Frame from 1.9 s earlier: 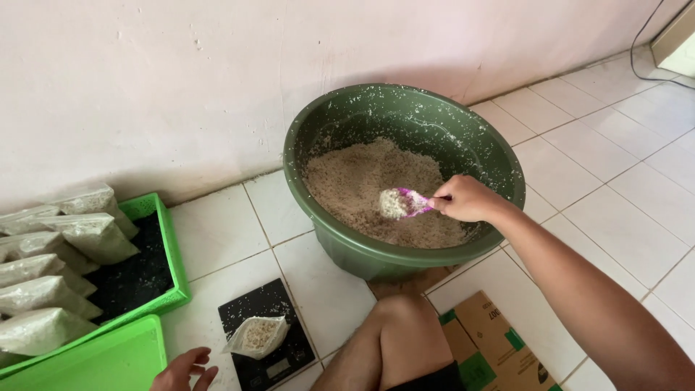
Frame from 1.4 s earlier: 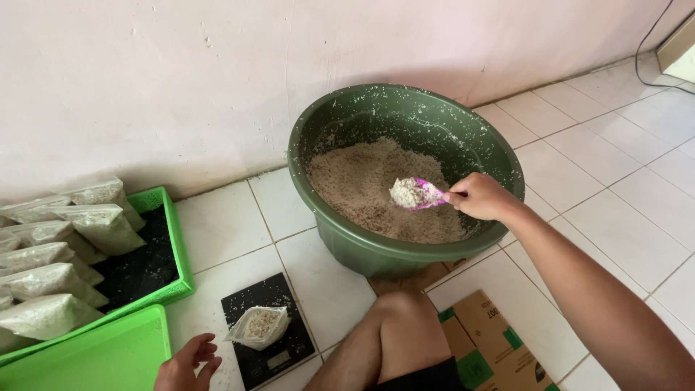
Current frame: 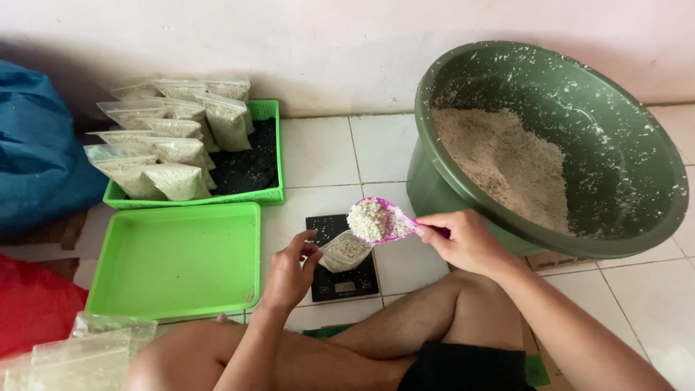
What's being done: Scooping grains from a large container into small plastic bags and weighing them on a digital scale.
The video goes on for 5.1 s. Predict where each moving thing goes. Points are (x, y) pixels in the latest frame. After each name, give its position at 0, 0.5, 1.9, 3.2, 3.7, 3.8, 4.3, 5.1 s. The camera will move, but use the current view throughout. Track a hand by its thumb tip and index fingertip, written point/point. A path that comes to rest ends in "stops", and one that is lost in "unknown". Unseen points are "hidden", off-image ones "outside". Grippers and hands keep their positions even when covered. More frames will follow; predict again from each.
purple plastic rice spoon: (391, 223) (376, 224) (384, 235) (520, 193) (557, 183) (558, 186) (556, 175) (422, 215)
left hand: (320, 256)/(316, 234) (320, 250)/(298, 218) (320, 257)/(319, 235) (305, 264)/(301, 242) (306, 261)/(306, 243) (308, 262)/(306, 243) (312, 261)/(309, 240) (322, 256)/(319, 237)
right hand: (419, 232)/(410, 224) (402, 226)/(390, 219) (421, 237)/(411, 228) (540, 198)/(537, 206) (579, 195)/(578, 204) (580, 197)/(580, 208) (585, 193)/(578, 193) (446, 228)/(440, 224)

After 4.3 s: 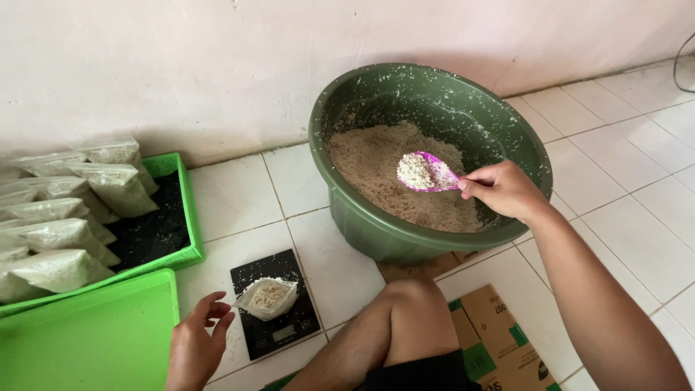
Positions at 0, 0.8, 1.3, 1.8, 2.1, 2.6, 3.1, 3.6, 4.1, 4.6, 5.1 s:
purple plastic rice spoon: (439, 175) (322, 246) (284, 265) (285, 272) (273, 282) (307, 251) (415, 161) (434, 196) (439, 205) (440, 201) (440, 199)
small open plastic bag of grains: (267, 298) (269, 294) (270, 298) (269, 298) (268, 299) (273, 296) (269, 299) (265, 299) (262, 287) (260, 282) (265, 287)
left hand: (230, 318)/(223, 296) (238, 311)/(231, 291) (238, 309)/(225, 284) (237, 308)/(222, 282) (237, 307)/(222, 282) (242, 313)/(232, 285) (235, 322)/(231, 293) (231, 317)/(219, 285) (226, 298)/(204, 265) (226, 294)/(209, 271) (237, 306)/(220, 283)
right hand: (464, 186)/(460, 187) (347, 252)/(342, 249) (310, 266)/(302, 261) (312, 268)/(304, 262) (310, 278)/(297, 276) (342, 254)/(333, 246) (441, 178)/(444, 167) (466, 196)/(455, 197) (459, 206)/(466, 215) (461, 204)/(467, 214) (465, 205)/(468, 213)

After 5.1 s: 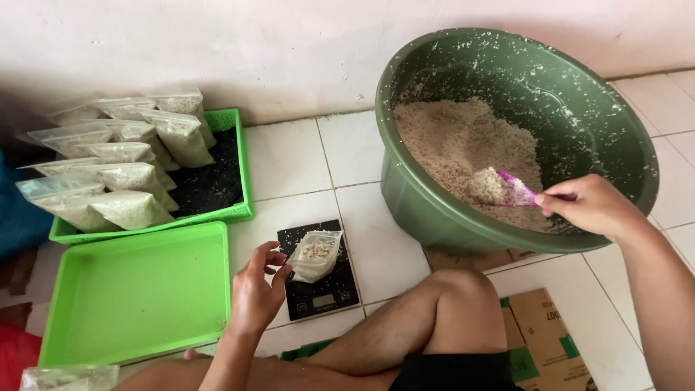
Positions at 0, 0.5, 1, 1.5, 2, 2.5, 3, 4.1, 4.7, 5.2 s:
purple plastic rice spoon: (513, 191) (509, 199) (518, 196) (506, 169) (404, 206) (366, 212) (342, 222) (352, 234) (493, 162) (492, 165)
left hand: (288, 270)/(276, 244) (281, 266)/(268, 243) (276, 262)/(256, 239) (279, 259)/(262, 237) (293, 266)/(279, 240) (293, 265)/(281, 240) (304, 278)/(305, 250) (301, 266)/(302, 259) (318, 279)/(279, 218) (322, 280)/(282, 214)
right hand: (543, 202)/(543, 211) (535, 207)/(537, 212) (547, 209)/(543, 216) (540, 189)/(535, 184) (432, 219)/(424, 216) (392, 221)/(385, 214) (367, 224)/(358, 219) (390, 226)/(382, 224) (526, 181)/(525, 168) (525, 185)/(524, 171)

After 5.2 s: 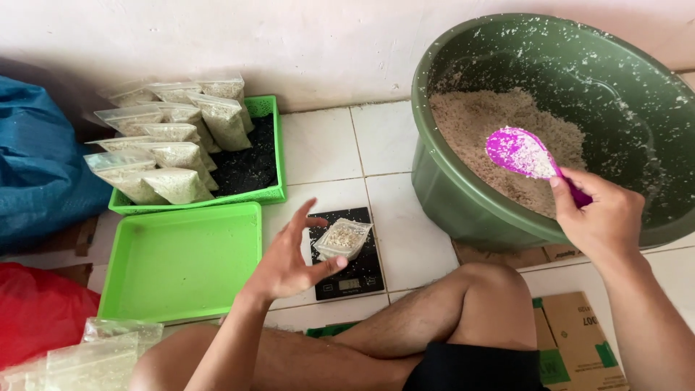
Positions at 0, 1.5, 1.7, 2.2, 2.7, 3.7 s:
purple plastic rice spoon: (529, 157) (528, 157) (544, 148) (546, 156) (538, 171) (424, 182)
left hand: (346, 263)/(312, 198) (360, 282)/(357, 213) (323, 265)/(311, 220) (304, 269)/(296, 244) (302, 262)/(294, 243) (312, 258)/(306, 237)
right hand: (564, 179)/(564, 165) (560, 180)/(563, 166) (576, 174)/(581, 159) (587, 168)/(573, 167) (565, 179)/(563, 191) (456, 199)/(449, 194)

